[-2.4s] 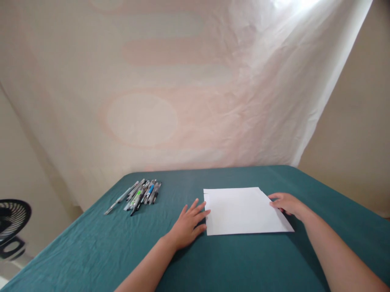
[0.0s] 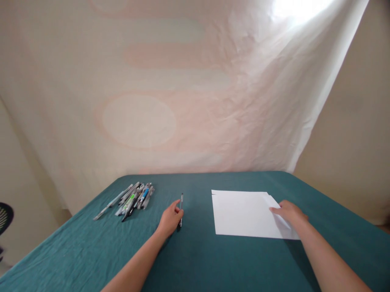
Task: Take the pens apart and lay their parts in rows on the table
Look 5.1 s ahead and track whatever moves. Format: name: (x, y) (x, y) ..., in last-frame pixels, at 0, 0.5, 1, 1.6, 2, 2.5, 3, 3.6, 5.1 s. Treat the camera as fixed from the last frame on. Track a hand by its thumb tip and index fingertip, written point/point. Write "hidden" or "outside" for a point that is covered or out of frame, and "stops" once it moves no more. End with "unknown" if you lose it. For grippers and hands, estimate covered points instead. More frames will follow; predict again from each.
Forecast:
white paper sheets: hidden (267, 231) (289, 251) stops
clear pen with black grip: (181, 211) (181, 211) (186, 209) (202, 213) (203, 212) (197, 211) (197, 216) stops
left hand: (183, 210)/(182, 201) (182, 211)/(182, 202) (187, 209)/(188, 204) (202, 217)/(201, 225) (199, 214)/(203, 220) (187, 205)/(191, 200) (187, 205)/(191, 204) (188, 205)/(192, 204) (183, 203)/(186, 202)

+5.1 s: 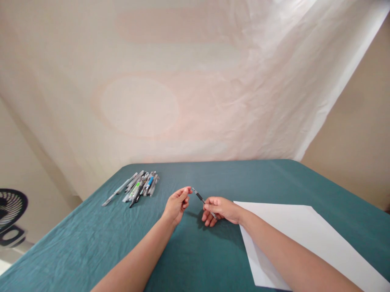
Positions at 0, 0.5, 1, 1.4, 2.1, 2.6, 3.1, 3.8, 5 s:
clear pen with black grip: (205, 204) (204, 208) (205, 205) (207, 202) (206, 203) (196, 189) (180, 184) hidden (181, 184)
thin black ink refill: hidden (187, 193) (180, 183) (182, 184) (182, 184) (182, 184) hidden hidden hidden
left hand: (189, 190)/(192, 189) (177, 181)/(178, 184) (183, 170)/(181, 169) (181, 174)/(180, 175) (181, 183)/(183, 180) (179, 182)/(181, 181) (178, 183)/(180, 182) (187, 183)/(181, 161) (173, 172)/(172, 176)
right hand: (206, 207)/(206, 209) (205, 212)/(205, 214) (204, 209)/(207, 212) (206, 207)/(206, 210) (205, 207)/(204, 210) (193, 191)/(194, 189) (181, 185)/(181, 183) (182, 179)/(180, 178) (210, 184)/(205, 180)

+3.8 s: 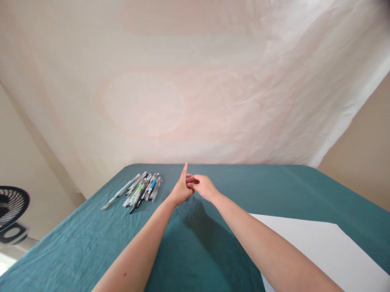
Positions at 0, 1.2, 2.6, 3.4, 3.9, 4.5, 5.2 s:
clear pen barrel: hidden (177, 174) (226, 231) (227, 226) stops
left hand: (193, 190)/(187, 165) (179, 178)/(177, 182) (201, 219)/(200, 225) (203, 217)/(199, 227) (202, 220)/(203, 218) (202, 220)/(203, 219) (201, 217)/(201, 223)
right hand: (188, 185)/(186, 184) (220, 195)/(214, 190) (234, 232)/(236, 243) (231, 226)/(233, 236) stops

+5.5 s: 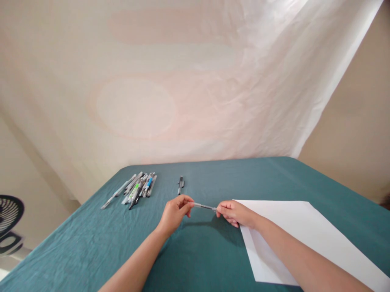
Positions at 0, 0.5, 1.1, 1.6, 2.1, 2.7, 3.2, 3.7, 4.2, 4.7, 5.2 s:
clear pen barrel: (215, 209) (216, 209) (218, 208) (217, 209) (216, 201) (214, 209) (215, 204) (205, 180) (201, 180) (206, 180) (200, 181)
translucent pen grip section: hidden (188, 199) (172, 197) (193, 210) (191, 208) (194, 208) (199, 210) (192, 190) (191, 183) (195, 182) (194, 181)
thin black ink refill: hidden (203, 204) (205, 204) (203, 203) (200, 206) (211, 210) (213, 207) (204, 181) (200, 182) (204, 182) (199, 183)
left hand: (193, 204)/(193, 205) (187, 199)/(187, 196) (173, 192)/(173, 191) (194, 200)/(195, 199) (190, 199)/(191, 198) (196, 201)/(197, 202) (206, 210)/(206, 213) (199, 185)/(196, 187) (195, 186)/(192, 177) (196, 183)/(196, 181) (194, 181)/(195, 180)
right hand: (219, 209)/(219, 216) (218, 209)/(219, 216) (219, 207)/(219, 215) (219, 208)/(219, 216) (218, 207)/(216, 209) (215, 215)/(216, 217) (215, 212)/(216, 214) (203, 185)/(205, 188) (202, 183)/(203, 183) (207, 182)/(210, 180) (201, 183)/(203, 182)

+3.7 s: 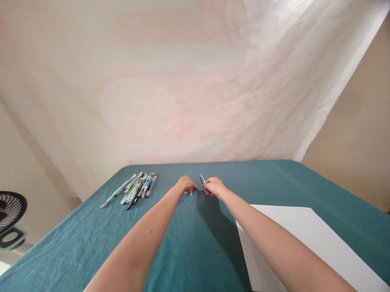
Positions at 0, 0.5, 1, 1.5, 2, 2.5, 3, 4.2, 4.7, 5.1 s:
translucent pen grip section: (191, 191) (190, 184) stops
gray translucent pen: hidden hidden hidden hidden hidden hidden hidden (205, 217) (209, 225) (210, 217)
left hand: (198, 186)/(195, 189) (194, 188)/(191, 178) (196, 184)/(196, 183) (193, 182)/(194, 181) (194, 188)/(195, 182) (181, 178)/(181, 175) unknown
right hand: (202, 187)/(204, 190) (201, 184)/(203, 184) (206, 183)/(210, 182) (200, 185)/(202, 183) (197, 188)/(198, 184) (200, 185)/(198, 182) (204, 185)/(200, 185) (211, 221)/(214, 227) (212, 230)/(214, 235) (213, 221)/(211, 220)

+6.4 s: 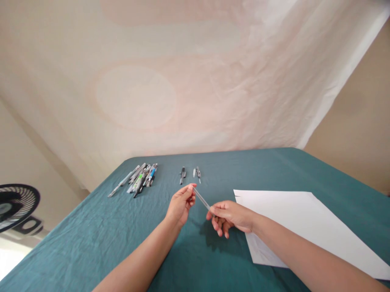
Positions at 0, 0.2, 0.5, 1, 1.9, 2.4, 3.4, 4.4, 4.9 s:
gray translucent pen: (205, 204) (203, 197) (203, 195) (202, 193) stops
left hand: (193, 188)/(196, 186) (187, 185)/(189, 182) (188, 185)/(190, 182) (198, 190)/(201, 189) (197, 190)/(198, 190) stops
right hand: (212, 209)/(210, 219) (214, 204)/(212, 216) (215, 203)/(214, 214) (215, 203)/(212, 215) (215, 200)/(212, 208) (215, 201)/(213, 209) stops

